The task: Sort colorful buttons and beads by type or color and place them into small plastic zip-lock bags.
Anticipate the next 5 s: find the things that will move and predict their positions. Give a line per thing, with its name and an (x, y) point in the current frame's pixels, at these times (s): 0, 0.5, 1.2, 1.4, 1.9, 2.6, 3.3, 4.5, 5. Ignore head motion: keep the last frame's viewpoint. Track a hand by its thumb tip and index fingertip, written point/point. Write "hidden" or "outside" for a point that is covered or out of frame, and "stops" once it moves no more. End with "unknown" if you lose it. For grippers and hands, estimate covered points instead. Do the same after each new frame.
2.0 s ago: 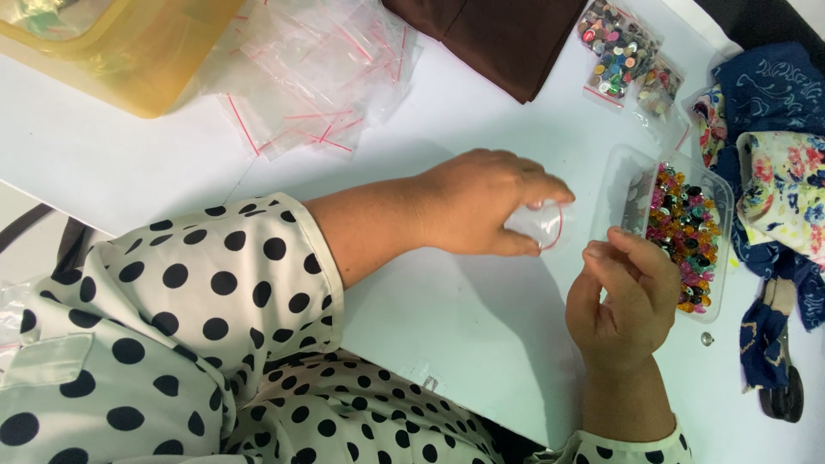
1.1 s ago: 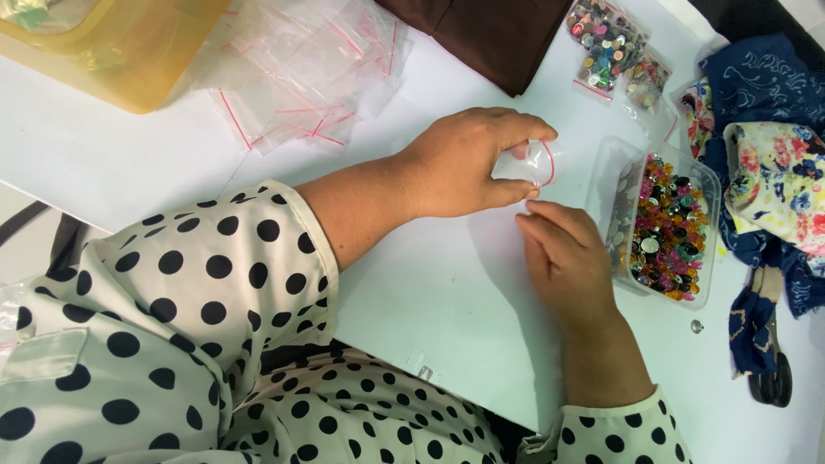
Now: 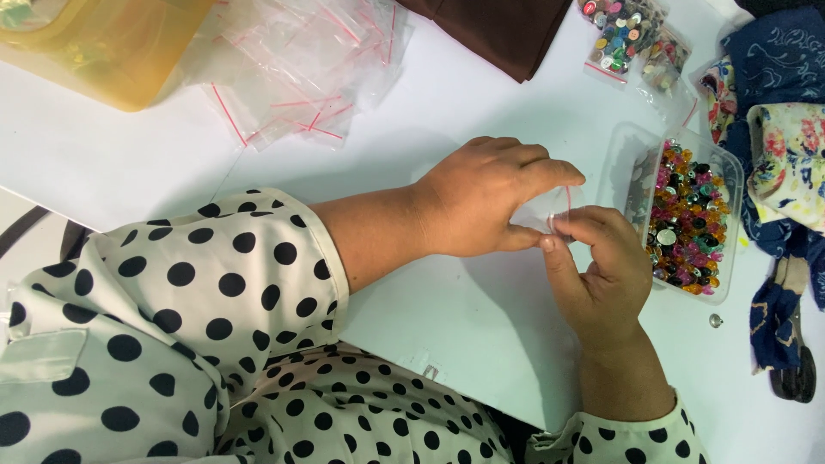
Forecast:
small zip-lock bag of orange buttons: (547, 213) (558, 202) (579, 186) (593, 192) (583, 193) (568, 214) (563, 207) (536, 218) (518, 225)
left hand: (537, 238)/(574, 177) (524, 216)/(537, 181) (535, 227)/(533, 206) (537, 214)/(534, 204) (533, 203)/(538, 196) (534, 196)/(546, 194) (534, 200)/(545, 196) (513, 207)/(529, 204) (500, 194)/(509, 195)
right hand: (546, 234)/(557, 220) (604, 223)/(598, 216) (558, 220)/(583, 191) (565, 217)/(572, 203) (565, 217)/(571, 199) (553, 223)/(559, 212) (564, 219)/(567, 212) (557, 221)/(557, 223) (543, 220)/(545, 214)

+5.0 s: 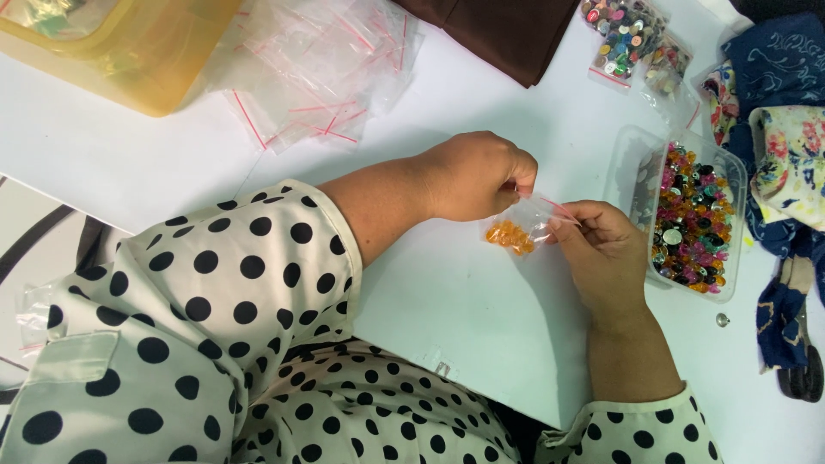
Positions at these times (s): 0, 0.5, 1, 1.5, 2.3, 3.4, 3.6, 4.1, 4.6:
small zip-lock bag of orange buttons: (528, 224) (525, 225) (531, 224) (536, 220) (540, 216) (558, 189) (550, 194) (550, 203) (545, 197)
left hand: (511, 194)/(520, 195) (520, 196)/(521, 195) (533, 193)/(535, 196) (538, 185)/(537, 190) (539, 181)/(541, 188) (545, 184)/(552, 186) (533, 215)/(552, 193) (533, 229)/(551, 204) (526, 224)/(544, 197)
right hand: (554, 220)/(556, 214) (559, 221)/(565, 209) (574, 214)/(575, 207) (578, 211)/(577, 204) (578, 209)/(579, 204) (555, 234)/(572, 196) (551, 237)/(563, 200) stops

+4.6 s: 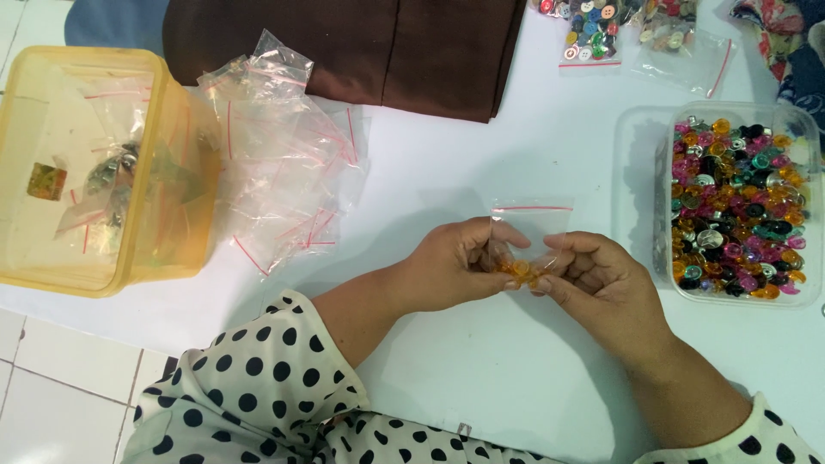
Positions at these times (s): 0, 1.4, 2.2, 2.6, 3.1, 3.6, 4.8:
small zip-lock bag of orange buttons: (528, 245) (541, 262) (499, 306) (503, 300) (505, 296) (441, 366) outside
left hand: (510, 283)/(525, 247) (489, 266)/(505, 265) (458, 303)/(458, 309) (466, 349)/(477, 332) (461, 365)/(474, 340) (375, 393)/(378, 395) (386, 381)/(397, 352)
right hand: (541, 283)/(548, 242) (551, 275)/(555, 264) (524, 313)/(510, 318) (495, 348)/(487, 336) (491, 369)/(486, 348) (461, 364)/(459, 349) (382, 356)/(378, 334)

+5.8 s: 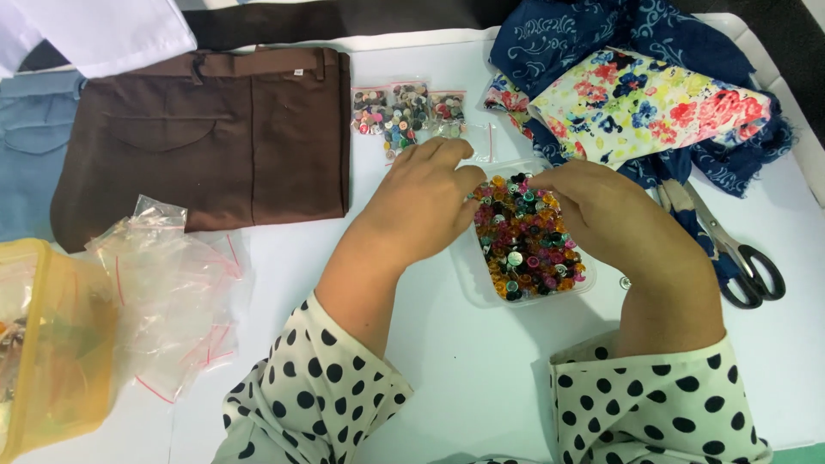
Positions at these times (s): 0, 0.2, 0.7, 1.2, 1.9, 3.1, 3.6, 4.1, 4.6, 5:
left hand: (473, 206)/(478, 186) (471, 208)/(473, 197) (476, 229)/(480, 213) (470, 226)/(482, 210) (469, 228)/(486, 216) (476, 242)/(474, 243) (400, 311)/(392, 326) (488, 199)/(482, 200) (493, 199)/(493, 193) (501, 197)/(501, 192)
right hand: (560, 192)/(529, 183) (557, 204)/(521, 186) (534, 207)/(496, 194) (539, 262)/(511, 269) (543, 278)/(515, 290) (505, 272)/(505, 268) (452, 362)/(451, 368) (531, 191)/(523, 186) (519, 200)/(513, 186) (525, 200)/(517, 186)

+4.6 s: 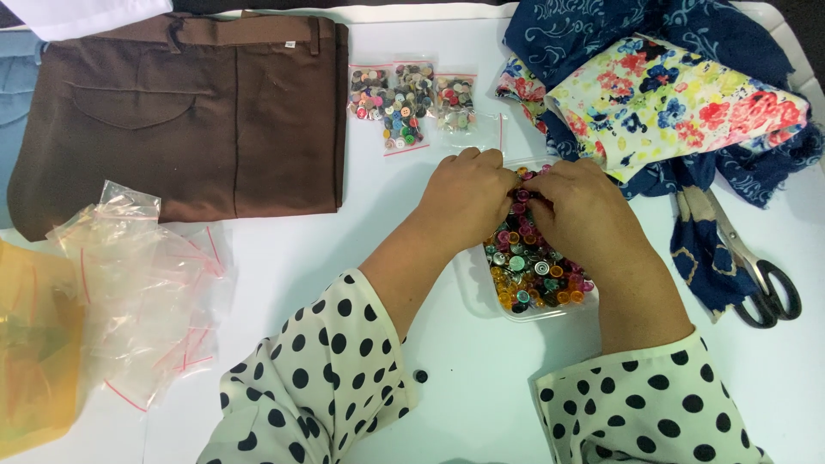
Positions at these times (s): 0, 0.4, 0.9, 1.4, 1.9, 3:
black button: hidden hidden (404, 286) (418, 346) stops
left hand: (502, 198)/(503, 191) (511, 198)/(512, 192) (395, 275)/(393, 283) (417, 292)/(425, 278) (502, 207)/(499, 202) (379, 286)/(376, 293)
right hand: (530, 201)/(525, 185) (537, 202)/(529, 186) (444, 317)/(443, 321) (482, 285)/(464, 278) (534, 196)/(529, 184) (441, 316)/(435, 324)

